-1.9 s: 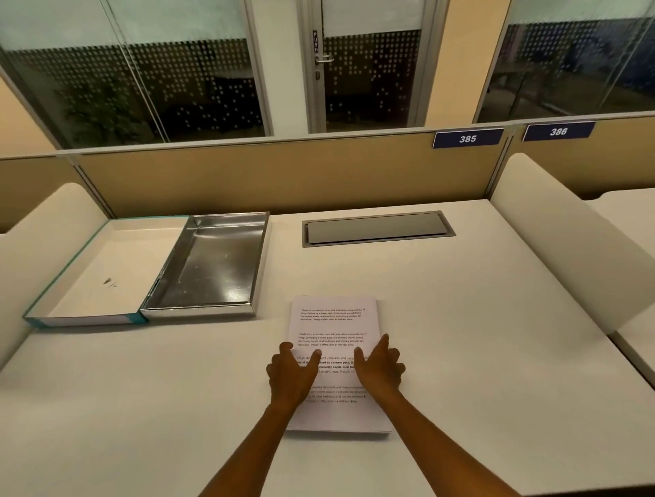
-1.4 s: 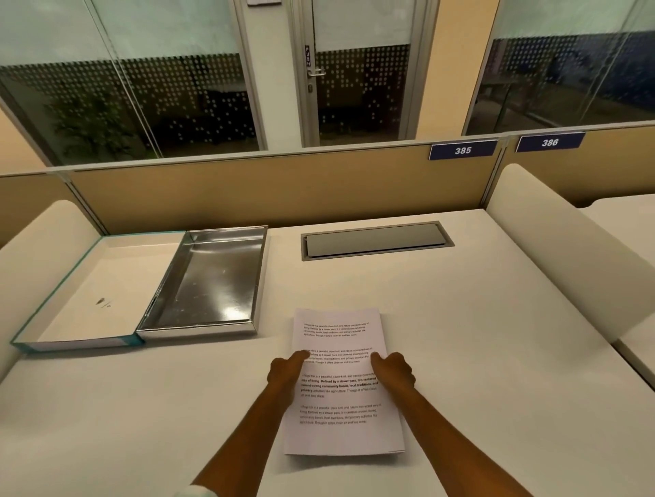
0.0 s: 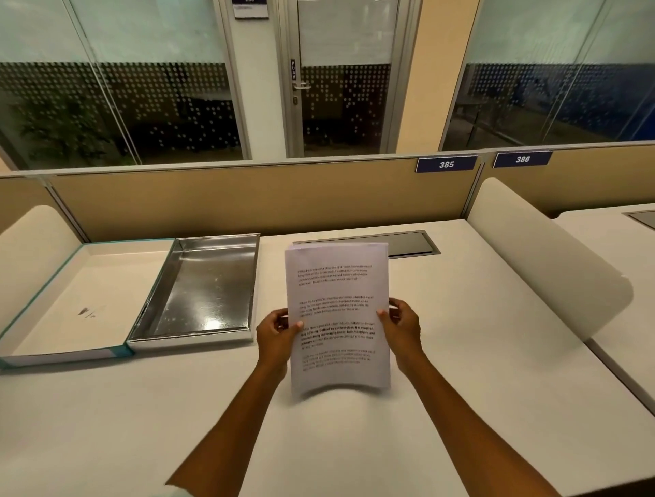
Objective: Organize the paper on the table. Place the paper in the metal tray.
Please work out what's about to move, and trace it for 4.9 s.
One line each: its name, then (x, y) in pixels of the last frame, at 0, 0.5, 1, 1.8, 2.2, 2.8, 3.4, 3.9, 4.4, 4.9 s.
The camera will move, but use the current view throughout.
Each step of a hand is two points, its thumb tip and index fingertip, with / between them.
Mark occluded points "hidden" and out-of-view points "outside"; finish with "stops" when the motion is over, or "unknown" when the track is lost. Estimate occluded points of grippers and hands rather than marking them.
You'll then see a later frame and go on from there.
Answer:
stack of printed paper: (339, 319) (345, 328) (345, 328) (344, 327) (344, 327) (341, 324) (303, 322) (238, 308) (206, 283) (207, 277)
left hand: (302, 324)/(295, 315) (307, 309)/(302, 302) (294, 273)/(301, 292) (291, 281)/(304, 287) (303, 341)/(299, 316) (293, 336)/(297, 321) (257, 326)/(256, 320) (195, 313)/(193, 313) (169, 285)/(166, 289) (173, 275)/(169, 278)
right hand: (380, 309)/(384, 302) (387, 314)/(388, 304) (400, 273)/(388, 281) (396, 278)/(388, 281) (380, 338)/(387, 317) (386, 329)/(386, 319) (343, 310)/(341, 304) (275, 292)/(273, 292) (237, 268)/(243, 271) (233, 265)/(242, 264)

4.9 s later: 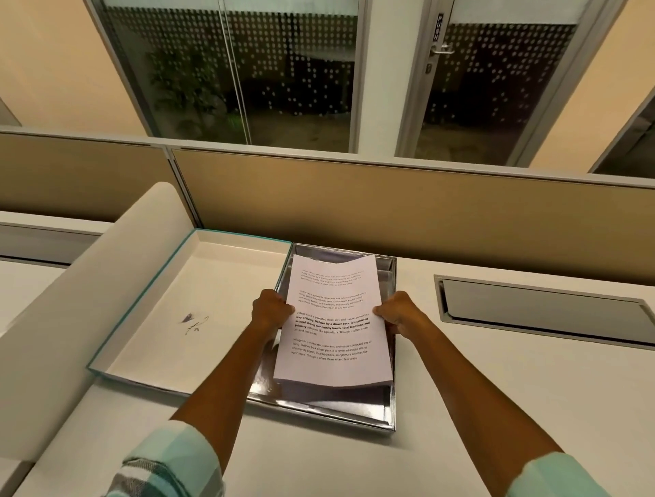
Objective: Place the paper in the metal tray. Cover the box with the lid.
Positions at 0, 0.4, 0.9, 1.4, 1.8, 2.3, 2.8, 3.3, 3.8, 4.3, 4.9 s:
stack of printed paper: (334, 317) (331, 321) (330, 321) (331, 322) (331, 324) (330, 322) (329, 323) (324, 327) stops
teal and white box lid: (196, 313) (196, 313) (196, 313) (196, 313) (196, 313) (196, 313) (196, 313) (196, 313) (196, 313) (194, 314) (203, 280)
left hand: (294, 307)/(288, 309) (312, 328)/(293, 300) (299, 393)/(292, 332) (295, 384)/(296, 326) (294, 373)/(292, 323) (297, 380)/(292, 324) (297, 389)/(291, 328) (216, 370)/(209, 353) (175, 387)/(168, 411) (194, 388)/(195, 387) (212, 386)/(180, 359)
right hand: (370, 308)/(378, 306) (355, 325)/(365, 308) (355, 328)/(377, 333) (370, 338)/(382, 349) (356, 341)/(376, 350) (353, 337)/(370, 346) (357, 346)/(371, 347) (342, 371)/(371, 338) (370, 359)/(403, 329) (388, 387)/(387, 382) (388, 389)/(389, 382)

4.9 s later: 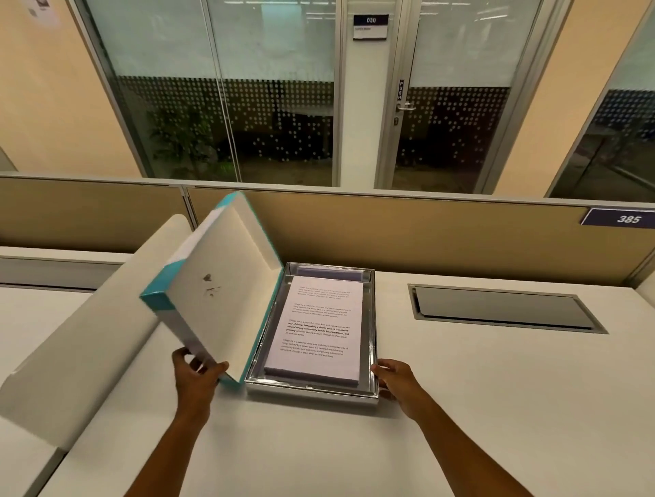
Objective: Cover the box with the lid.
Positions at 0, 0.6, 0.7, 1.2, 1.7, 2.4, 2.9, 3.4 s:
teal and white box lid: (217, 288) (312, 304) (314, 306) (318, 314) (319, 320) (322, 324) stops
left hand: (228, 367)/(202, 346) (274, 388)/(278, 349) (278, 391)/(282, 352) (304, 398)/(284, 356) (261, 363)/(251, 354) (311, 327)/(299, 305) (310, 327)/(300, 309) (314, 323)/(300, 300)
right hand: (372, 368)/(373, 365) (375, 356)/(372, 360) (381, 347)/(373, 357) (368, 346)/(370, 355) (368, 355)/(375, 354) (338, 322)/(356, 303) (336, 327)/(355, 306) (338, 316)/(356, 297)

